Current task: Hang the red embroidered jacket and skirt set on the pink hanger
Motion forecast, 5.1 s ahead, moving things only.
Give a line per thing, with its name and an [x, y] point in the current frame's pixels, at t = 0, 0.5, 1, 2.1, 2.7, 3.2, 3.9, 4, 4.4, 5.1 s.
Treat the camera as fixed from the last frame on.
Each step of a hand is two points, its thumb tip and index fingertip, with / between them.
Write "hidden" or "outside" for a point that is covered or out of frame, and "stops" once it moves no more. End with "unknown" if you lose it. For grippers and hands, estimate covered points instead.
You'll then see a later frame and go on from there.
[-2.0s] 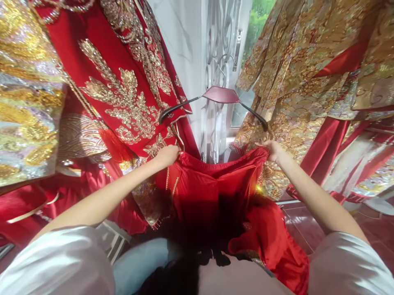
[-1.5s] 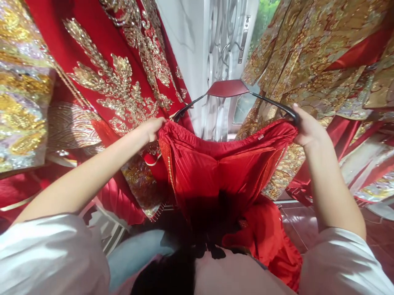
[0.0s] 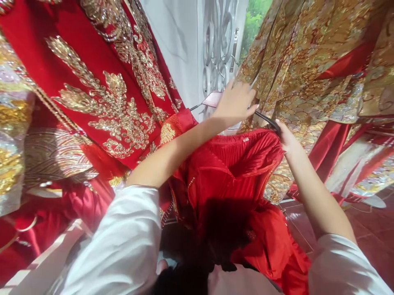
red pleated embroidered skirt: [225, 172] [230, 172] [213, 170] [213, 156] [215, 160] [215, 159] [219, 165] [218, 163] [220, 159] [219, 159]
left hand: [251, 109]/[245, 105] [256, 100]/[250, 104] [250, 102]/[249, 105] [174, 71]/[187, 80] [195, 114]/[194, 106] unknown
right hand: [270, 119]/[267, 127] [277, 135]/[276, 130] [237, 146]/[230, 132] [224, 102]/[237, 106] [249, 103]/[246, 97] [265, 112]/[263, 117] [263, 137]/[259, 130] [259, 124]/[259, 109] [261, 102]/[261, 113] [256, 128]/[254, 123]

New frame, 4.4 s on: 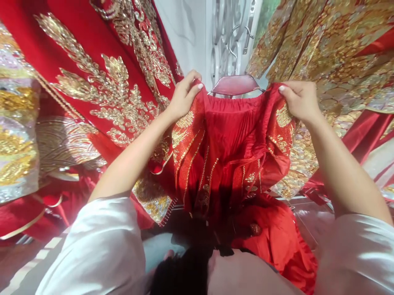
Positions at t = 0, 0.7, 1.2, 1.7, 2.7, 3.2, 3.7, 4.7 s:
red pleated embroidered skirt: [228, 152] [226, 152] [227, 145] [225, 144] [224, 147] [226, 142] stops
left hand: [203, 85]/[202, 87] [205, 102]/[203, 94] [203, 164]/[205, 157] [213, 187]/[215, 181] [218, 187]/[217, 186] [221, 172]/[223, 176] [218, 174]/[217, 182] [225, 169]/[226, 178]
right hand: [280, 87]/[278, 101] [271, 119]/[269, 113] [223, 168]/[222, 169] [219, 165]/[218, 165] [229, 166]/[227, 171] [225, 156]/[224, 162] [226, 159]/[227, 169] [230, 167]/[227, 163]

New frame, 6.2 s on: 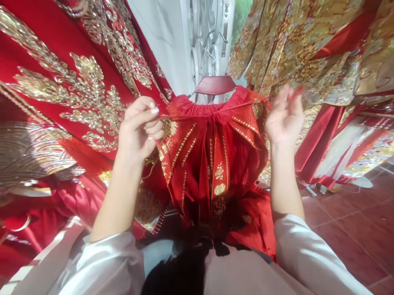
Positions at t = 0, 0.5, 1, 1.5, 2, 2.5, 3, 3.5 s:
left hand: [158, 109]/[154, 116] [170, 104]/[171, 104] [223, 123]/[215, 127] [213, 123]/[210, 128] [195, 119]/[194, 122] [195, 119]/[196, 123] [190, 90]/[175, 102] [186, 92]/[178, 95]
right hand: [298, 99]/[300, 98] [238, 108]/[237, 100] [219, 118]/[212, 121] [215, 120]/[208, 123] [232, 107]/[230, 107] [243, 106]/[241, 110] [265, 112]/[260, 105] [266, 118]/[257, 111]

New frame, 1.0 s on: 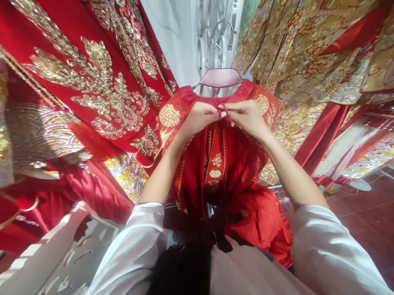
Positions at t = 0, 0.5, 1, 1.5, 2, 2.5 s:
left hand: [227, 116]/[219, 120] [216, 116]/[214, 121] [199, 111]/[198, 114] [200, 110]/[200, 115] [195, 82]/[180, 93] [191, 84]/[183, 86]
right hand: [223, 111]/[216, 113] [219, 113]/[212, 116] [236, 100]/[234, 101] [247, 100]/[245, 104] [269, 107]/[264, 101] [270, 113]/[261, 107]

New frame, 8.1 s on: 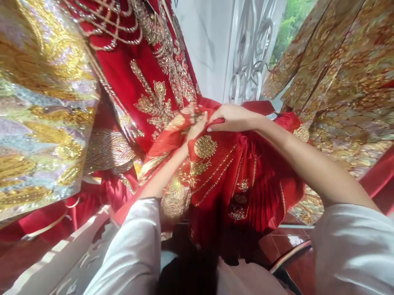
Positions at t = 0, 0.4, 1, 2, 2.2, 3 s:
red gold-embroidered jacket: [166, 152] [191, 128] [164, 150] [211, 165] [217, 165] [213, 168]
right hand: [208, 130]/[211, 133] [211, 109]/[208, 98] [205, 96]/[206, 100] [258, 96]/[261, 86] [271, 103]/[273, 108] [244, 119]/[246, 125]

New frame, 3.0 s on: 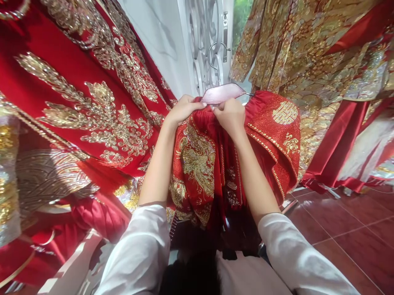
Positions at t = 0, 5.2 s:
red gold-embroidered jacket: [194, 164] [204, 140]
left hand: [205, 106]/[200, 109] [277, 85]/[276, 86]
right hand: [213, 107]/[217, 113] [317, 93]/[332, 77]

